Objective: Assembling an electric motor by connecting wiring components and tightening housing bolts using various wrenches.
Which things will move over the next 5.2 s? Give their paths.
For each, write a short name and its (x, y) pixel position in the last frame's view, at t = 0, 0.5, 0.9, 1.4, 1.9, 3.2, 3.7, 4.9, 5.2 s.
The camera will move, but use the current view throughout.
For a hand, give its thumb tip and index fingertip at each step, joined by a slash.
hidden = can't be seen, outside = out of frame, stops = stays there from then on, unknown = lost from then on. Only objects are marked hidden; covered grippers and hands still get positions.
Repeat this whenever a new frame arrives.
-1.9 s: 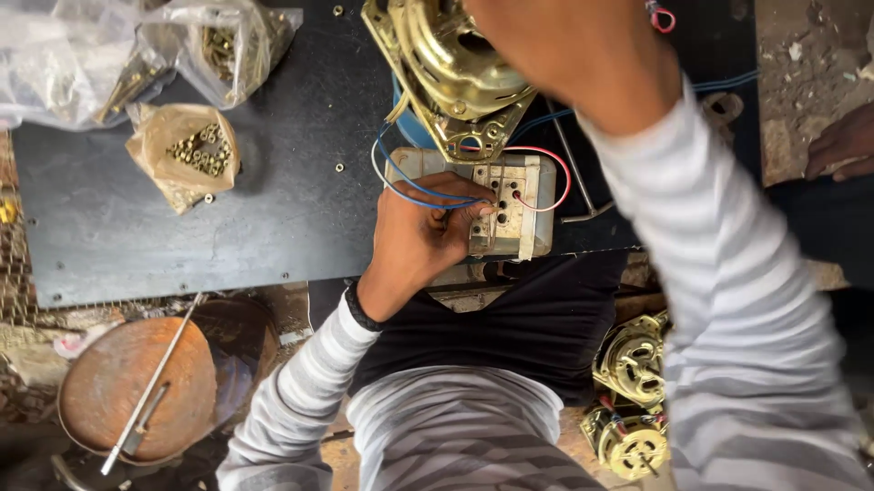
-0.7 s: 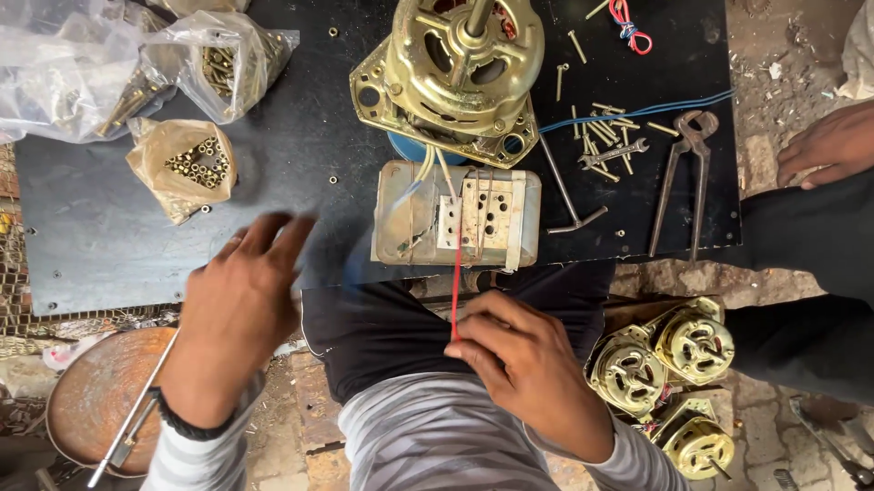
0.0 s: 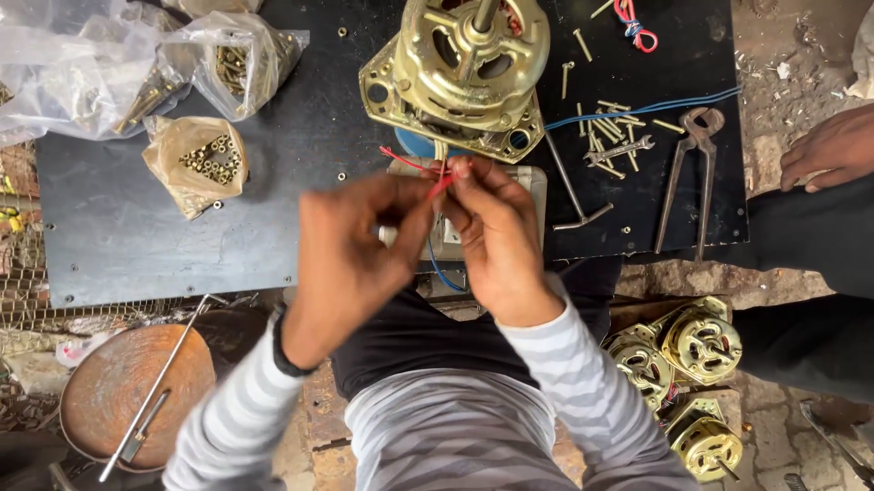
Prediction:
beige socket test box: (464, 215) (464, 215) (464, 215) (464, 215) (495, 210) (518, 181) stops
red, white and blue motor wires: (437, 180) (449, 183) (450, 204) (463, 234) (450, 228) (433, 190) (430, 193) (492, 194) (483, 207)
left hand: (431, 201)/(429, 193) (437, 194)/(430, 183) (425, 200)/(438, 177) (440, 203)/(453, 189) (416, 210)/(412, 154) (437, 193)/(452, 203) (432, 191)/(448, 193) (455, 191)/(471, 169) (432, 205)/(469, 181)
right hand: (461, 172)/(446, 166) (473, 171)/(470, 176) (466, 230)/(461, 206) (504, 308)/(508, 296) (525, 255)/(549, 151) (449, 172)/(452, 153) (464, 226)/(448, 201) (478, 234)/(482, 230) (515, 202)/(502, 192)

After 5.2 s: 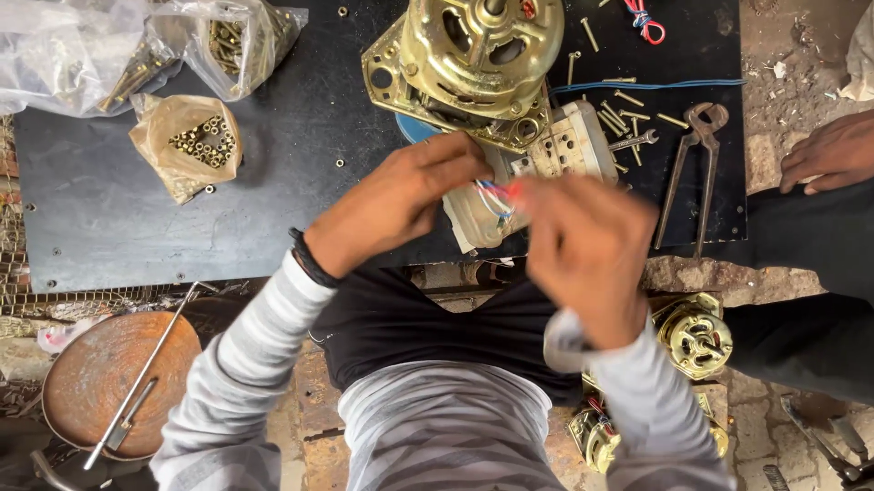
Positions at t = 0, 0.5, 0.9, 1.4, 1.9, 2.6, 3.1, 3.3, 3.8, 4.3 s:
red, white and blue motor wires: (497, 195) (493, 192) (502, 183) (508, 183) (504, 184) (506, 176) (512, 171) (507, 164) (514, 178) (504, 190)
left hand: (443, 191)/(484, 167) (459, 194)/(489, 164) (460, 191)/(500, 150) (474, 184)/(517, 154) (461, 185)/(501, 156) (478, 179)/(499, 154) (480, 177)/(507, 151) (491, 164)/(505, 149) (485, 200)/(522, 152) (505, 190)/(509, 176)
right hand: (532, 192)/(518, 181) (500, 209)/(497, 191) (497, 210)/(499, 210) (508, 212)/(505, 191) (523, 173)/(514, 160) (507, 213)/(503, 198) (516, 147)/(524, 144) (513, 175)/(509, 174) (523, 183)/(527, 177) (529, 195)/(519, 169)

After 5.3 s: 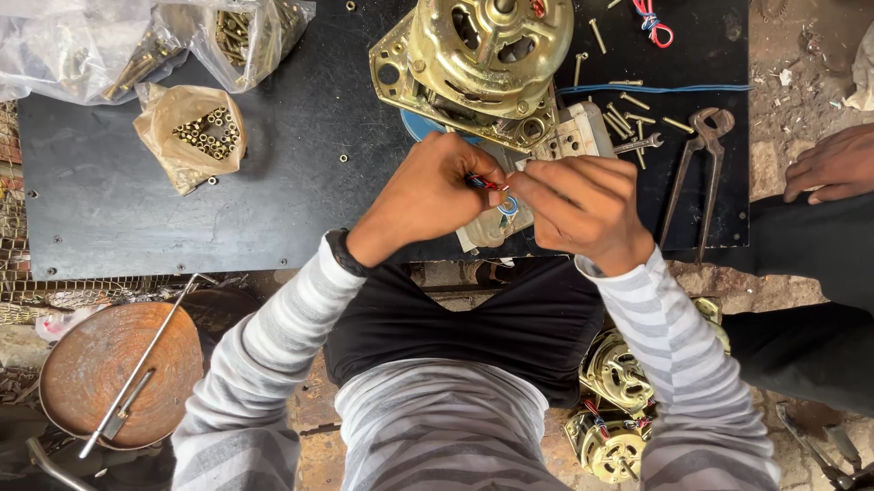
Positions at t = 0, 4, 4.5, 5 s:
left hand: (494, 196)/(506, 189) (392, 187)/(391, 185) (397, 185)/(389, 181) (401, 190)/(390, 184)

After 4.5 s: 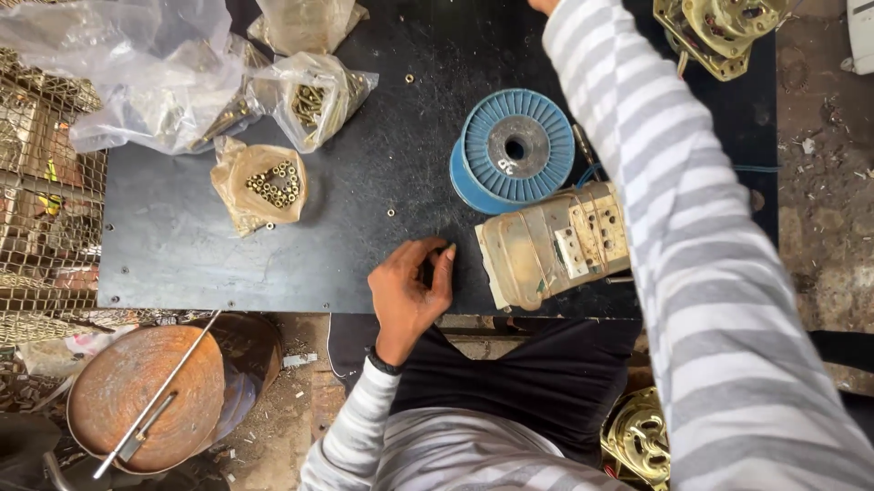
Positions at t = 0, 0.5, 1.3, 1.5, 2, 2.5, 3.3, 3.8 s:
beige socket test box: (560, 245) (560, 245) (560, 245) (560, 245) (560, 245) (560, 245) (577, 258) (774, 144)
gold electric motor with red, yellow and blue leads: hidden hidden (528, 24) (544, 25) (655, 68) (548, 118) (558, 133) (548, 131)
left hand: (449, 246)/(442, 242) (452, 251)/(442, 244) (455, 253)/(448, 248) (456, 253)/(448, 247) (467, 253)/(449, 245) (458, 248)/(450, 243) (478, 148)/(495, 155) (468, 143)/(485, 145)

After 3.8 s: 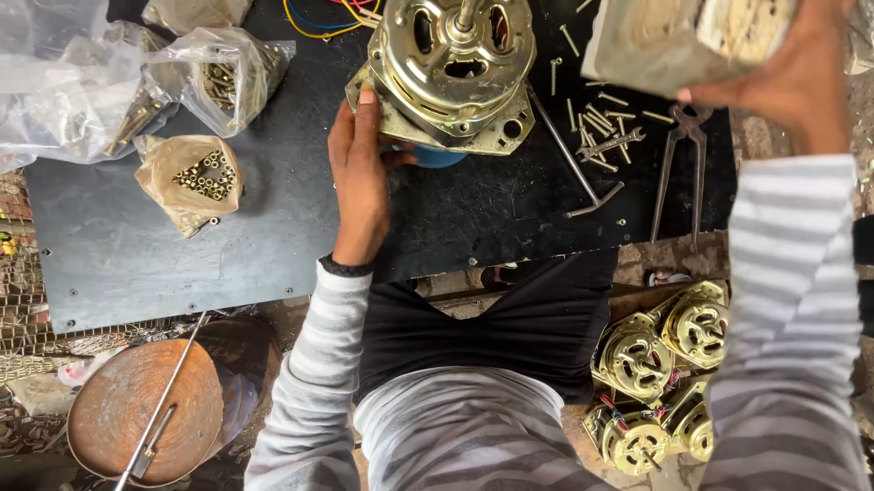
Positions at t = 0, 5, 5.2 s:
beige socket test box: (690, 38) (672, 49) (672, 49)
gold electric motor with red, yellow and blue leads: (448, 65) (515, 95) (515, 95)
right hand: (683, 95)/outside (523, 249)/(526, 243) (524, 248)/(526, 242)

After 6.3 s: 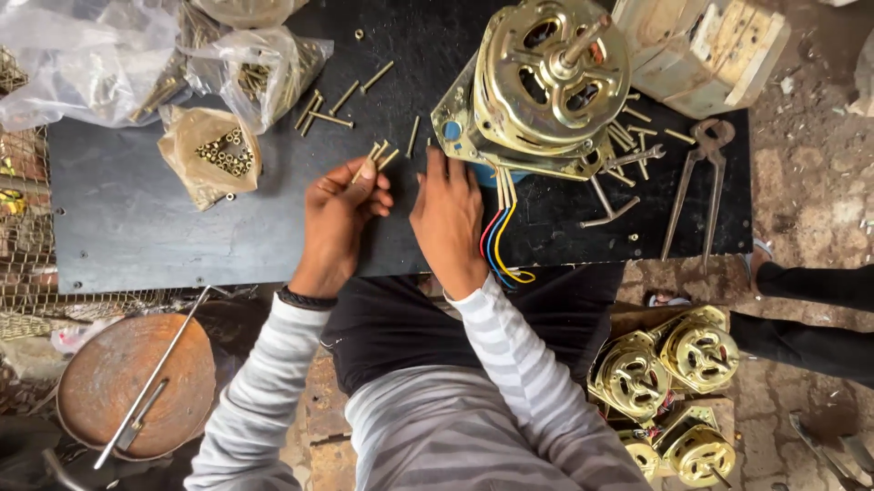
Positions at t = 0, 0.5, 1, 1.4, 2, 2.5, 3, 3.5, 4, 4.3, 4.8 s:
bunch of long brass bolts: (378, 157) (396, 176) (478, 201) (497, 203) (489, 196) (458, 188) (456, 196) (435, 154) (404, 93) outside outside
long brass bolt: hidden (576, 214) (613, 150) (625, 142) hidden hidden hidden hidden hidden hidden hidden
long brass bolt: hidden hidden hidden hidden (536, 203) (538, 159) hidden hidden hidden hidden hidden
long brass bolt: hidden hidden hidden hidden hidden hidden hidden hidden (698, 54) (641, 6) hidden
left hand: (369, 164)/(382, 160) (387, 186)/(408, 182) (465, 211)/(485, 207) (486, 213)/(508, 207) (484, 210)/(507, 203) (452, 202)/(476, 192) (450, 212)/(473, 204) (498, 236)/(511, 219) (438, 105)/(429, 87) outside outside
right hand: (420, 178)/(432, 148) (612, 223)/(613, 225) (657, 139)/(668, 122) (649, 137)/(663, 117) (560, 195)/(564, 188) (546, 133)/(545, 83) (516, 135)/(473, 99) (506, 227)/(488, 209) (734, 25)/(758, 24) outside (640, 10)/outside

